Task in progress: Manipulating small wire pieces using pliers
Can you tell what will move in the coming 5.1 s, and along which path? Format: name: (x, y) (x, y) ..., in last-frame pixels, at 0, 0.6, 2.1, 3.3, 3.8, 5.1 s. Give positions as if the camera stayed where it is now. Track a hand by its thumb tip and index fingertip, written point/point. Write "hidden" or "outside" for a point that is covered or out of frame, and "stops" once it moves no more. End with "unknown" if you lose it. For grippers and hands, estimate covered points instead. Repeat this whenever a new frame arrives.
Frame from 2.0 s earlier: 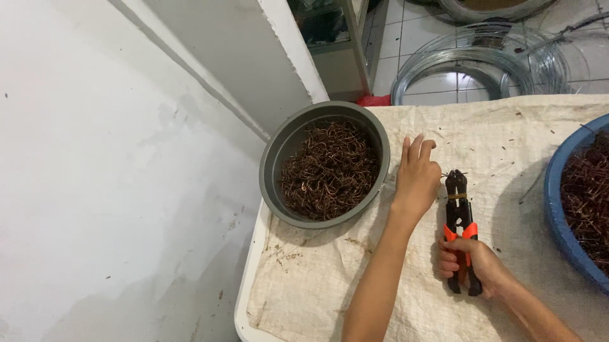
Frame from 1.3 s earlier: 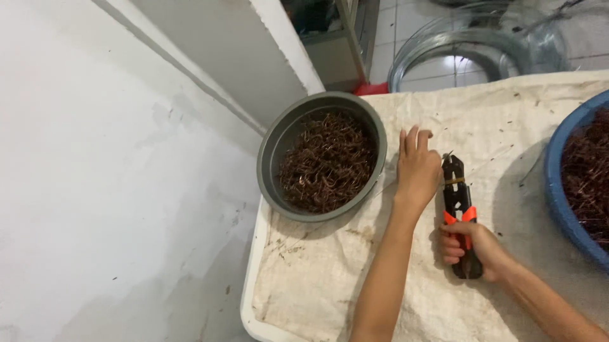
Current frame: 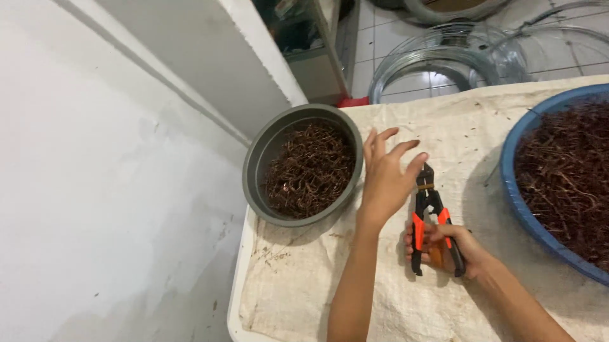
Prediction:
black and orange cutting pliers: (431, 213) (396, 218) (408, 217) stops
small brown wire piece: hidden hidden (358, 166) (387, 168) (412, 167) (410, 170)
left hand: (426, 157)/(416, 145) (322, 183)/(318, 173) (365, 186)/(361, 182) (392, 179)/(383, 176) (414, 169)/(409, 167) (405, 171)/(401, 169)
right hand: (428, 238)/(406, 229) (400, 247)/(381, 240) (362, 164)/(361, 159) (408, 168)/(402, 156) (467, 161)/(431, 158) (454, 163)/(429, 161)

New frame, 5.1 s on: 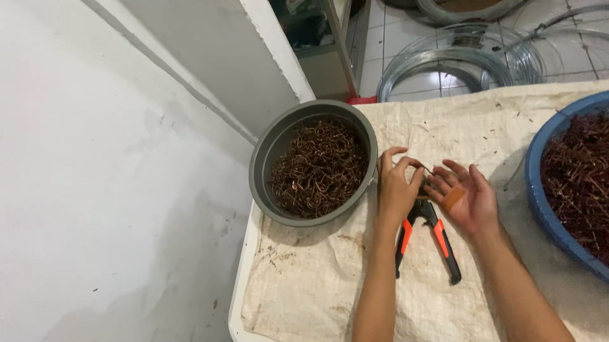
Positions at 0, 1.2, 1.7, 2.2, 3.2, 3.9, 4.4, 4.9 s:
black and orange cutting pliers: (422, 219) (422, 219) (421, 217) (450, 220) (463, 194) (468, 196) (468, 203) (463, 206)
small brown wire piece: (427, 170) (428, 171) (433, 170) (452, 171) (423, 155) (425, 146) (418, 150) (428, 157)
left hand: (422, 171)/(418, 169) (417, 168)/(417, 167) (421, 167)/(419, 169) (440, 168)/(439, 171) (407, 153)/(404, 155) (411, 145)/(407, 149) (406, 145)/(403, 147) (420, 150)/(415, 152)
right hand: (473, 165)/(446, 162) (454, 169)/(442, 165) (399, 240)/(438, 211) (440, 253)/(471, 206) (464, 225)/(444, 197) (468, 222)/(461, 216) (455, 218)/(456, 223) (457, 227)/(445, 214)

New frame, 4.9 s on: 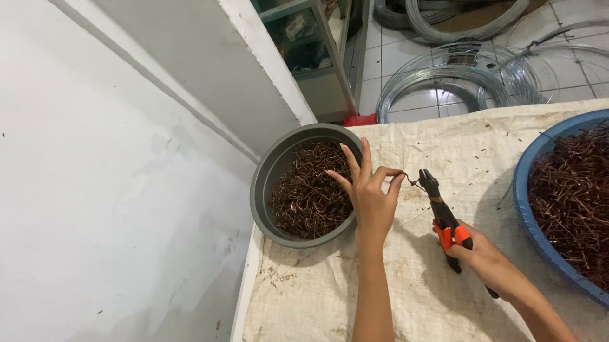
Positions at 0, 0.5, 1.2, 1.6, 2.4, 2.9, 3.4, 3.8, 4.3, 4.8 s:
black and orange cutting pliers: (449, 228) (451, 232) (452, 233) (463, 224) (454, 232) (451, 231) (444, 236) (449, 236) (447, 235) (452, 234)
small brown wire piece: (411, 181) (411, 180) (408, 180) (412, 182) (410, 185) (415, 167) (409, 173) (405, 176) (413, 189) (421, 185)
left hand: (404, 175)/(399, 177) (404, 173)/(400, 178) (402, 175)/(396, 178) (406, 176)/(401, 179) (405, 179)/(399, 184) (405, 171)/(403, 163) (399, 172)/(399, 173) (393, 174)/(391, 183) (406, 188)/(400, 200) (417, 189)/(414, 187)
right hand: (446, 249)/(434, 236) (443, 247)/(439, 239) (449, 255)/(437, 238) (457, 246)/(452, 247) (455, 252)/(456, 252) (445, 254)/(440, 253) (440, 256)/(436, 259) (445, 253)/(440, 252) stops

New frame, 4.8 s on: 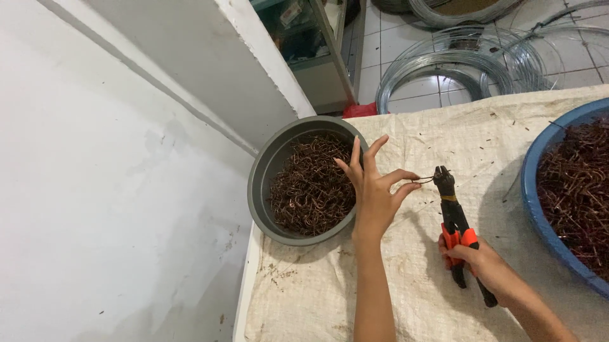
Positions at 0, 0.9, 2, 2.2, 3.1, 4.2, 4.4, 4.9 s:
small brown wire piece: (424, 180) (420, 175) (421, 172) (421, 171) (398, 174) (412, 171) (413, 171) (423, 170)
left hand: (420, 184)/(417, 181) (417, 180)/(415, 172) (417, 176)/(416, 171) (417, 176)/(413, 171) (390, 166)/(388, 171) (399, 164)/(398, 174) (398, 164)/(398, 176) (413, 172)/(410, 186)
right hand: (446, 253)/(441, 246) (446, 251)/(433, 243) (451, 249)/(436, 244) (455, 244)/(441, 249) (458, 248)/(447, 232) (452, 251)/(438, 244) (448, 256)/(435, 256) (443, 244)/(438, 241)

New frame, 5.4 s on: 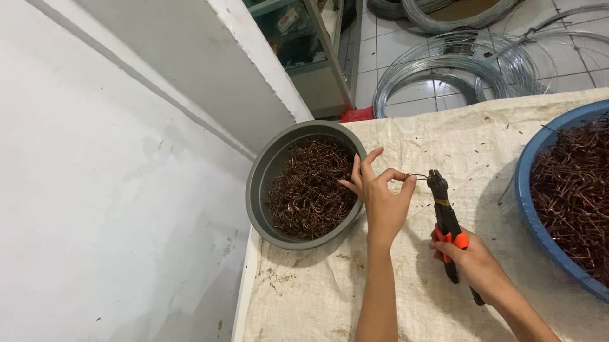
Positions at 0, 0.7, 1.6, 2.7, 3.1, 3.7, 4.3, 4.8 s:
black and orange cutting pliers: (448, 232) (445, 232) (449, 231) (449, 235) (452, 232) (455, 219) (454, 225) (461, 226)
small brown wire piece: (421, 177) (418, 173) (418, 176) (427, 180) (430, 177) (432, 161) (423, 167) (432, 166)
left hand: (414, 177)/(410, 191) (412, 175)/(408, 184) (413, 177)/(410, 185) (420, 178)/(415, 179) (423, 175)/(419, 179) (481, 219)/(441, 208) (467, 213)/(453, 211) (478, 214)/(463, 210)
right hand: (434, 244)/(434, 243) (429, 243)/(431, 242) (429, 240)/(433, 247) (430, 239)/(431, 246) (431, 240)/(433, 246) (441, 238)/(440, 240) (442, 242)/(450, 246) (449, 251)/(457, 254)

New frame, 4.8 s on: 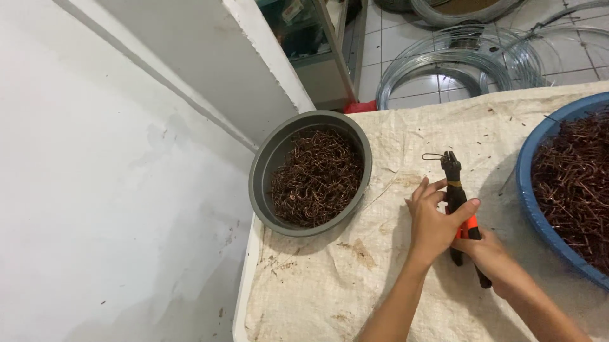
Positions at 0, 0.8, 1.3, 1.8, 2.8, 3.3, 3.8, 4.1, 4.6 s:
black and orange cutting pliers: (461, 215) (462, 212) (461, 212) (458, 219) (449, 228) (446, 218) (455, 234) (457, 229) (428, 217)
small brown wire piece: (433, 157) (438, 153) (432, 155) (424, 166) (424, 177) (421, 180) hidden hidden hidden
left hand: (476, 202)/(462, 199) (481, 201)/(465, 194) (429, 183)/(421, 184) (419, 162)/(416, 166) (419, 170)/(411, 173) (413, 170)/(401, 171) (525, 120)/(494, 139) (497, 145)/(476, 144) (374, 179)/(373, 176)
right hand: (448, 240)/(456, 243) (449, 231)/(456, 240) (448, 233)/(440, 226) (448, 240)/(444, 234) (431, 238)/(443, 250) (433, 233)/(421, 229) (437, 248)/(432, 247) (437, 249)/(421, 242) (432, 241)/(414, 230)

